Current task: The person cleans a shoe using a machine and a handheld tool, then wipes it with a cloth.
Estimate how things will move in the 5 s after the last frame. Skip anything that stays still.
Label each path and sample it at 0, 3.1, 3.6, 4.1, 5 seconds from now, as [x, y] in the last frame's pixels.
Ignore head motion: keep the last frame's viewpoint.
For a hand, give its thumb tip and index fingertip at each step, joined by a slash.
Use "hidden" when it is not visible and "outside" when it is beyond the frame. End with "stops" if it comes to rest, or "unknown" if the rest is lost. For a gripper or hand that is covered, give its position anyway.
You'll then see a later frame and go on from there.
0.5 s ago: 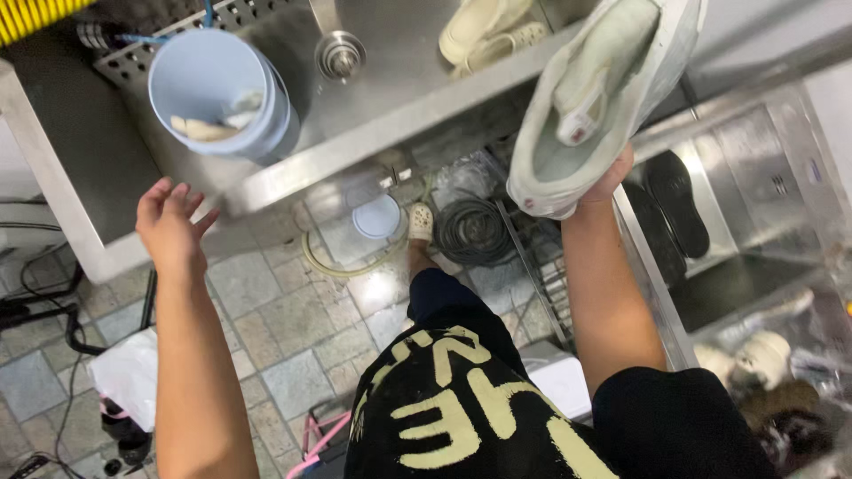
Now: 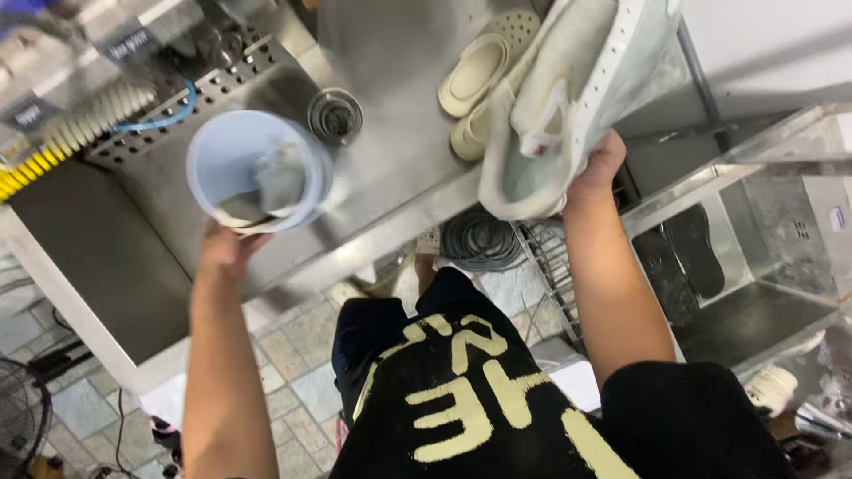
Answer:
white sneaker with red sole dots: [575, 100] [139, 246] [139, 236] [148, 226] [154, 225]
light blue plastic bucket: [258, 172] [319, 103] stops
left hand: [233, 209]/[238, 202] [67, 259]/[117, 222] [43, 222]/[98, 193] [95, 186]/[143, 170] [109, 164]/[139, 152]

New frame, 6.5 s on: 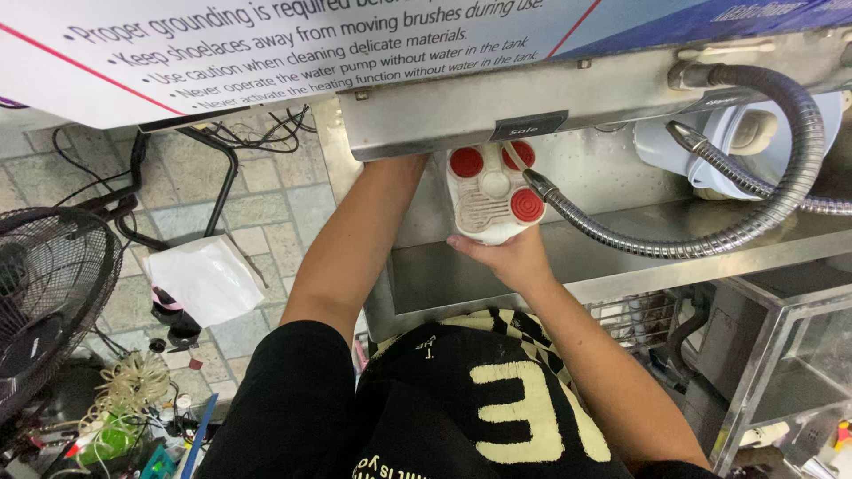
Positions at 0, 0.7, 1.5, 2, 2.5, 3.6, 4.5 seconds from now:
white sneaker with red sole dots: [493, 190] [493, 201] [518, 226] [496, 189] [481, 170] [492, 210] [495, 210]
left hand: [408, 61]/[437, 54] [410, 67]/[441, 63] [440, 117]/[489, 109] [400, 83]/[456, 79] [382, 42]/[429, 33] [402, 108]/[443, 102] [394, 114]/[436, 105]
right hand: [455, 242]/[473, 200] [466, 262]/[511, 197] [517, 313]/[560, 234] [504, 295]/[532, 205] [509, 193]/[517, 146] [540, 289]/[535, 211] [550, 289]/[557, 206]

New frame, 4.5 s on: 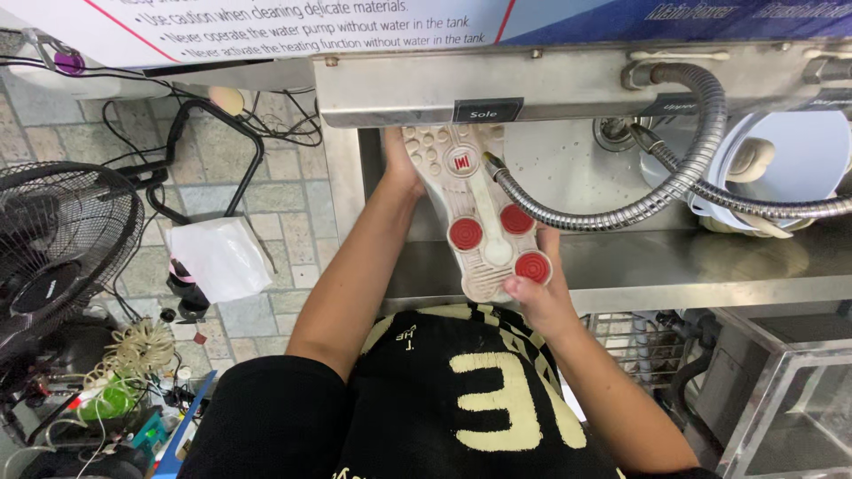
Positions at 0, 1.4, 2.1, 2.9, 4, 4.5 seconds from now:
white sneaker with red sole dots: [477, 206] [515, 280] [586, 367] [519, 210] [520, 193] [518, 189]
left hand: [397, 110]/[439, 106] [411, 246]/[437, 175] [491, 370]/[461, 279] [478, 246]/[411, 162] [501, 142]/[497, 124] [497, 140]/[492, 129]
right hand: [505, 276]/[528, 203] [607, 374]/[578, 283] [782, 450]/[672, 321] [632, 242]/[589, 174] [571, 225]/[556, 201] [575, 221]/[550, 197]

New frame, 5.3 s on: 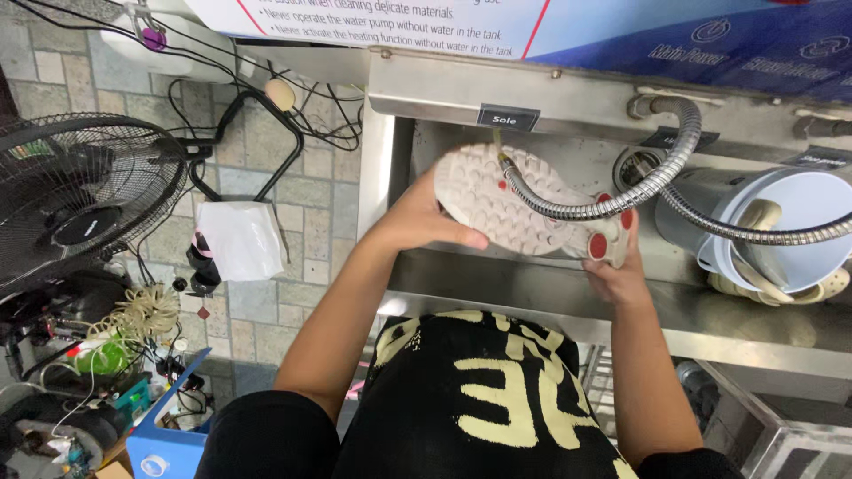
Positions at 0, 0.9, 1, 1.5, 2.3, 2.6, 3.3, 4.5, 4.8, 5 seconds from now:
white sneaker with red sole dots: [530, 206] [532, 180] [528, 175] [529, 172] [532, 172] [530, 174] [529, 171] [516, 261] [508, 220] [509, 193]
left hand: [481, 244]/[485, 153] [459, 160]/[442, 117] [451, 149]/[437, 113] [443, 142]/[439, 117] [437, 137]/[433, 118] [435, 140]/[432, 115] [437, 138]/[434, 113] [431, 316]/[443, 204] [435, 274]/[430, 166] [444, 199]/[434, 127]
right hand: [585, 261]/[622, 194] [588, 200]/[617, 151] [583, 195]/[613, 150] [582, 197]/[610, 145] [579, 187]/[597, 148] [578, 194]/[603, 153] [575, 194]/[601, 144] [594, 300]/[630, 229] [597, 255]/[620, 188] [582, 210]/[613, 155]

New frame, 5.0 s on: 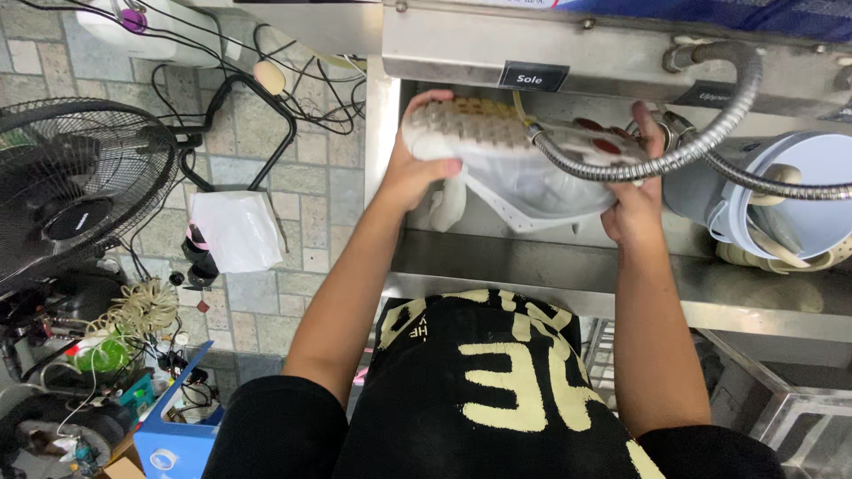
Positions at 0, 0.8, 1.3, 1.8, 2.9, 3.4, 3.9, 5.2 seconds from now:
white sneaker with red sole dots: [526, 162] [539, 143] [540, 148] [547, 151] [538, 148] [534, 214] [582, 287] [608, 218]
left hand: [460, 170]/[445, 94] [475, 100]/[464, 78] [473, 102]/[463, 81] [472, 105]/[459, 84] [461, 101]/[457, 76] [443, 255]/[463, 154] [453, 300]/[478, 218] [462, 149]/[455, 154]
right hand: [603, 177]/[634, 119] [630, 115]/[633, 101] [628, 121]/[623, 107] [625, 125]/[622, 107] [632, 126]/[644, 102] [598, 259]/[638, 216] [651, 348]/[723, 339] [687, 276]/[732, 242]

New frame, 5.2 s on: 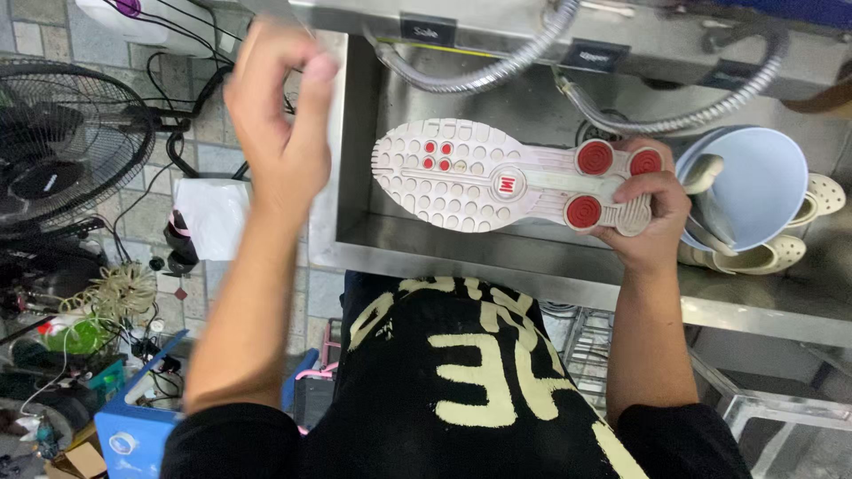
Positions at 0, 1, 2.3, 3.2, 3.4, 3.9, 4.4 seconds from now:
white sneaker with red sole dots: [513, 178] [462, 124] [466, 129] [471, 126] [464, 128] [459, 182] [475, 163]
left hand: [323, 66]/[325, 77] [361, 47]/[371, 40] [355, 47]/[369, 41] [352, 47]/[376, 43] [338, 71]/[371, 68] [326, 163]/[347, 104] [394, 192]/[389, 90]
right hand: [579, 233]/[621, 202] [517, 114]/[541, 82] [509, 121]/[537, 91] [518, 134]/[551, 118] [520, 163]/[554, 151] [522, 230]/[572, 212] [562, 211]/[592, 186]

